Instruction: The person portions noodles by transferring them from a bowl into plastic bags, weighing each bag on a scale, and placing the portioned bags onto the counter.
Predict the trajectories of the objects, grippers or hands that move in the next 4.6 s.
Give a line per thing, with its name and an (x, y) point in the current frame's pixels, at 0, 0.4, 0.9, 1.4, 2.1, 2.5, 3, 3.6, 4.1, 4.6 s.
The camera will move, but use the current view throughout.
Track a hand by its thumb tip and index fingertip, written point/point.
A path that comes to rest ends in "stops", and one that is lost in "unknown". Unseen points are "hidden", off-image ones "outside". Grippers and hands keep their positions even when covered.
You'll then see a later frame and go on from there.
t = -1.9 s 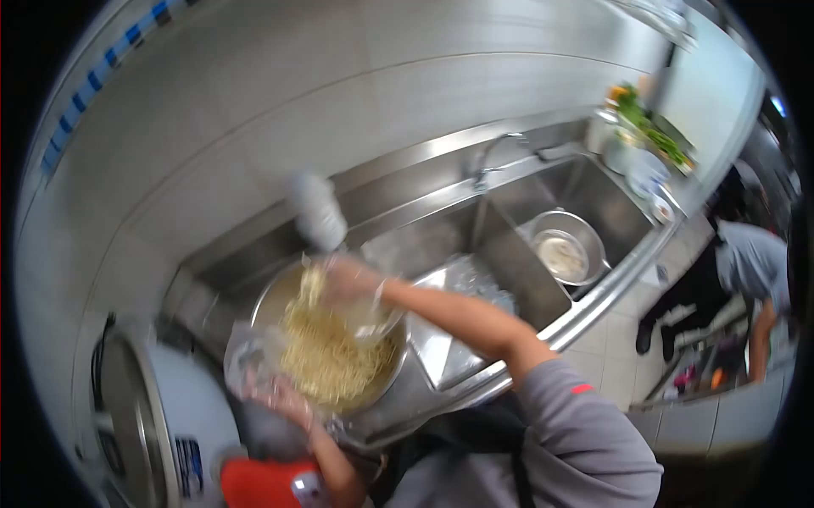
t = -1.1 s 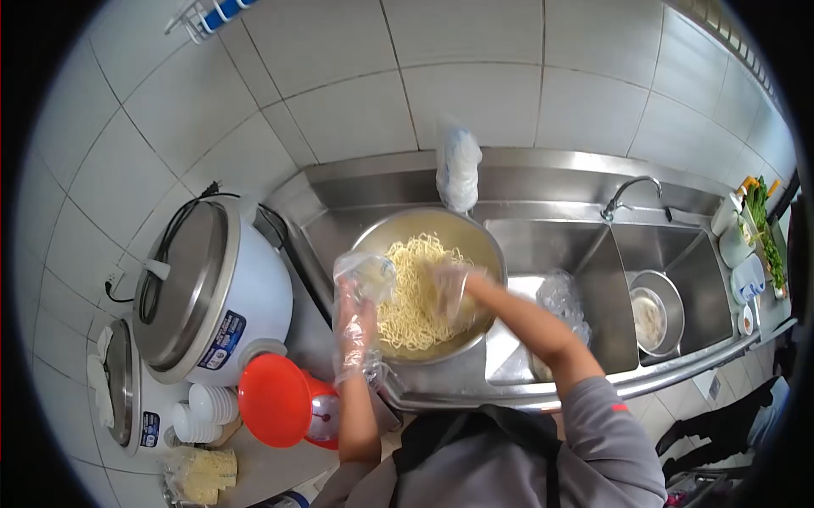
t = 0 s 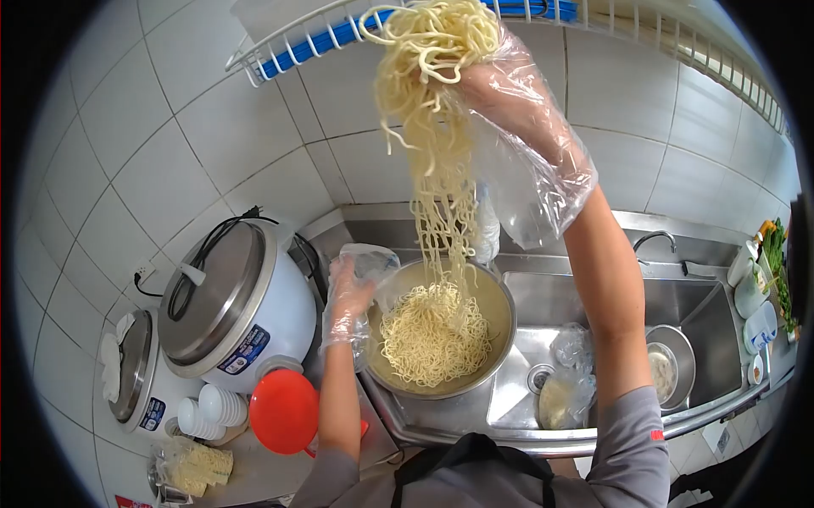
clear plastic portion bag: (371, 269) (404, 278) (423, 314) (418, 310) (379, 238) (364, 239) (413, 321) (405, 325) (396, 309) (373, 280)
large handful of yellow noodles: (432, 76) (424, 317) (438, 313) (435, 322) (403, 247) (415, 203) (433, 260) (409, 324) (401, 313) (384, 277)
left hand: (370, 280)/(346, 254) (399, 306)/(397, 262) (425, 319)/(434, 274) (418, 320)/(405, 274) (366, 207)/(342, 177) (358, 201)/(349, 168) (417, 300)/(421, 257) (386, 305)/(380, 289) (379, 281)/(363, 251) (358, 254)/(340, 221)
right hand: (440, 98)/(432, 50) (437, 335)/(417, 306) (443, 287)/(429, 283) (408, 297)/(419, 296) (435, 328)/(450, 321) (431, 155)/(427, 153) (423, 208)/(424, 210) (371, 45)/(363, 47) (418, 190)/(412, 179) (452, 314)/(442, 301)

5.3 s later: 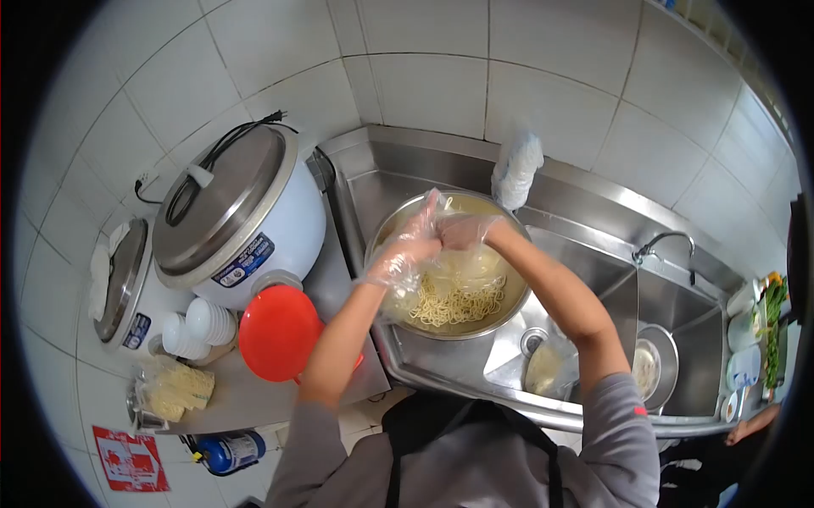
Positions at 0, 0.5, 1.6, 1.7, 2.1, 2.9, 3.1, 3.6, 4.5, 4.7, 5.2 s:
clear plastic portion bag: (436, 258) (437, 261) (427, 246) (428, 242) (423, 251) (438, 250) (436, 252) (437, 254) (436, 246) stops
large handful of yellow noodles: (439, 264) (443, 259) (430, 256) (430, 254) (426, 251) (439, 259) (438, 249) (439, 260) (437, 250) stops
left hand: (437, 247)/(433, 197) (434, 260)/(424, 212) (420, 242)/(405, 199) (421, 245)/(406, 201) (413, 248)/(397, 211) (429, 252)/(412, 210) (429, 260)/(416, 210) (433, 253)/(420, 211) (413, 237)/(410, 203) stops
right hand: (440, 247)/(437, 244) (452, 284)/(450, 244) (403, 96)/(417, 86) (405, 136)/(414, 131) (449, 242)/(450, 219) (456, 230)/(449, 184) (454, 247)/(454, 235) (433, 65)/(434, 67) (453, 238)/(455, 225) (441, 203)/(438, 193) (450, 229)/(448, 220)

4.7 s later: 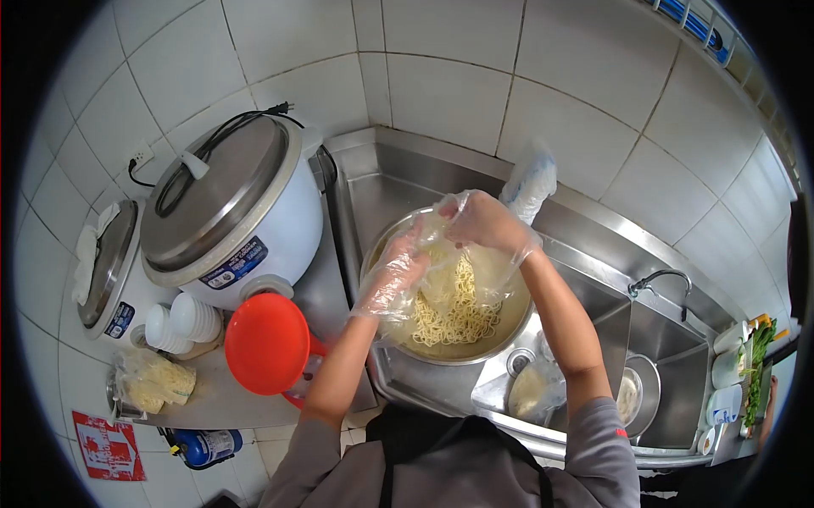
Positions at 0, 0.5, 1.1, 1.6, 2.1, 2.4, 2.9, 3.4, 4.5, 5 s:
clear plastic portion bag: (439, 264) (438, 267) (439, 263) (446, 274) (402, 257) (272, 302) (224, 358) (223, 360) (240, 334) (225, 356)
large handful of yellow noodles: (439, 278) (437, 273) (438, 276) (444, 289) (403, 264) (281, 328) (235, 376) (231, 375) (247, 348) (237, 369)
left hand: (421, 258)/(420, 223) (419, 263)/(419, 225) (421, 258)/(415, 222) (422, 265)/(424, 226) (369, 256)/(366, 210) (198, 269)/(195, 206) (178, 347)/(162, 299) (248, 401)/(179, 352) (282, 368)/(228, 323) (185, 395)/(131, 378)
right hand: (452, 228)/(449, 216) (455, 252)/(453, 242) (456, 247)/(475, 230) (459, 239)/(467, 229) (422, 200)/(432, 203) (297, 186)/(318, 195) (220, 274)/(254, 283) (227, 298)/(253, 274) (267, 363)/(253, 330) (369, 331)/(344, 242)

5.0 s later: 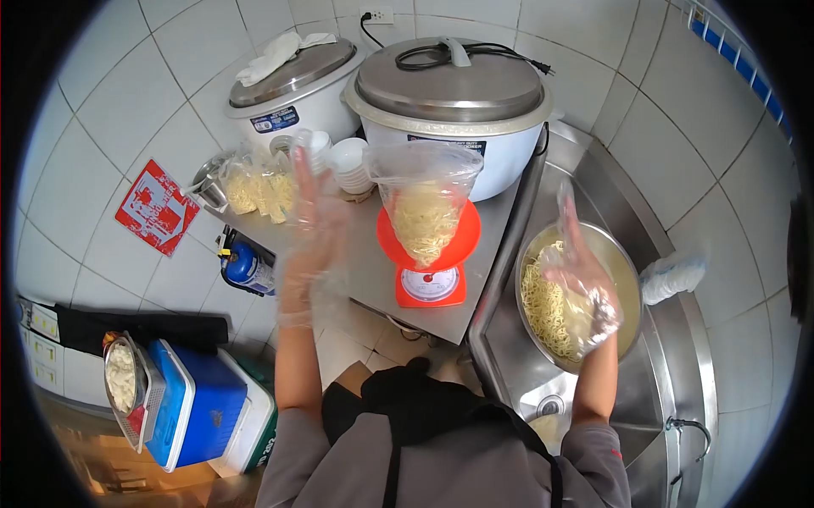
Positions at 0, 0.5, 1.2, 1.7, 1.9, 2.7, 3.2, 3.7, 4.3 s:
clear plastic portion bag: (425, 203) (430, 206) (447, 205) (450, 203) (444, 203) (438, 207) (432, 210) (438, 202) (446, 199)
small handful of yellow noodles: hidden (554, 303) (700, 214) (675, 142) (652, 127) (531, 131) (436, 147) hidden hidden
left hand: (350, 205)/(300, 151) (381, 170)/(381, 167) (420, 169)/(431, 149) (416, 168)/(429, 132) (417, 169)/(433, 136) unknown
right hand: (544, 277)/(567, 201) (540, 312)/(548, 308) (740, 188)/(733, 168) (722, 103)/(708, 88) (695, 77)/(682, 64) unknown

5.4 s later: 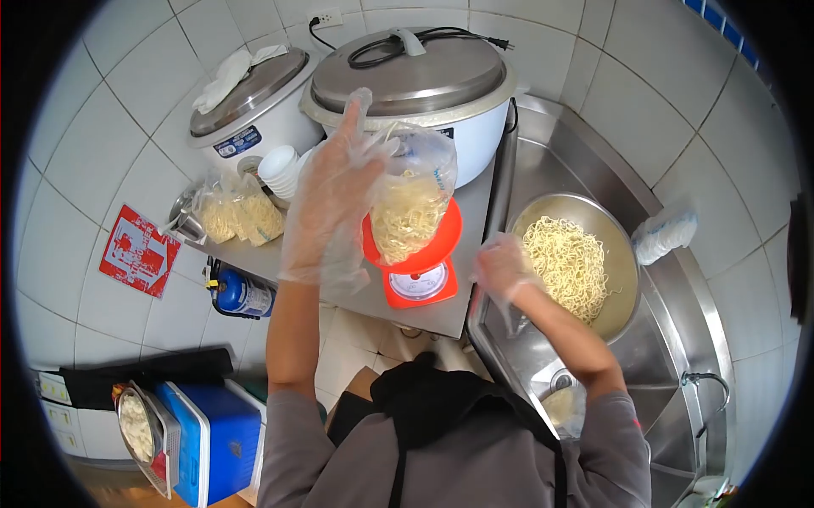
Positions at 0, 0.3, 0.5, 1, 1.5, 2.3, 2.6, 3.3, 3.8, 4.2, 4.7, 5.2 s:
clear plastic portion bag: (410, 197) (394, 198) (397, 199) (407, 205) (394, 211) (396, 198) (396, 198) (396, 198) (396, 198) (400, 202) (396, 203) (398, 194)
few strands of yellow noodles: hidden hidden hidden hidden hidden (392, 118) (400, 135) outside hidden hidden hidden hidden
pinch of yellow noodles: hidden hidden hidden hidden hidden hidden hidden hidden hidden hidden (402, 160) (518, 42)
left hand: (385, 155)/(359, 100) (352, 155)/(334, 109) (343, 156)/(316, 106) (366, 204)/(379, 173) (355, 204)/(353, 173) (353, 240)/(340, 207) (335, 237)/(322, 198) (349, 142)/(329, 104) (306, 203)/(303, 167) (361, 195)/(371, 173) (343, 177)/(343, 158) (309, 162)/(314, 134)
right hand: (485, 271)/(492, 265) (468, 262)/(474, 262) (480, 253)/(488, 253) (445, 139)/(429, 128) (393, 180)/(399, 173) (385, 80)/(414, 72) (389, 99)/(416, 90) outside (618, 189)/(616, 185) (403, 135)/(400, 127) (402, 135)/(412, 123) unknown

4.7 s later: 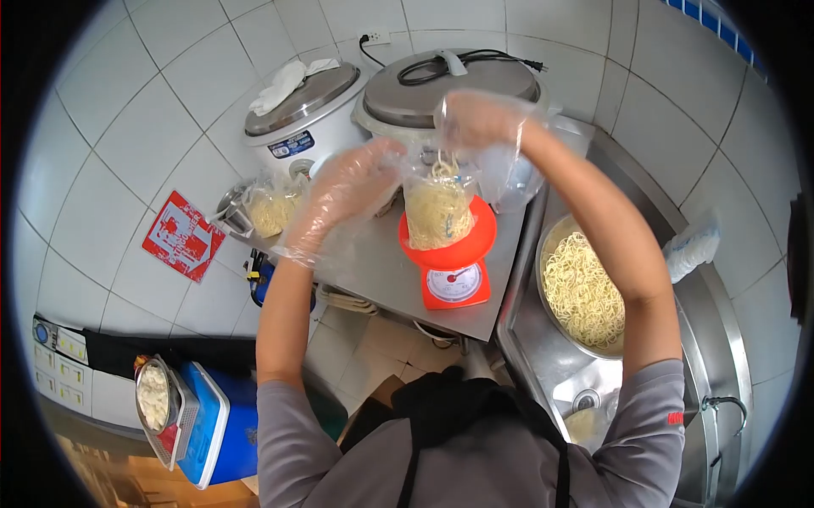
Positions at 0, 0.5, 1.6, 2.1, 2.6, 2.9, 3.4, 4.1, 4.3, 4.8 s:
clear plastic portion bag: (438, 203) (439, 198) (439, 198) (439, 198) (439, 198) (439, 198) (439, 198) (409, 174) (360, 195) (316, 224)
pinch of yellow noodles: (444, 165) (536, 62) hidden (626, 208) (575, 85) (458, 93) hidden hidden hidden hidden
left hand: (393, 173)/(393, 158) (365, 156)/(370, 134) (386, 216)/(399, 181) (375, 210)/(385, 178) (383, 190)/(397, 155) (367, 201)/(378, 165) (373, 195)/(382, 162) (345, 176)/(341, 159) (316, 158)/(317, 143) (287, 206)/(284, 206)

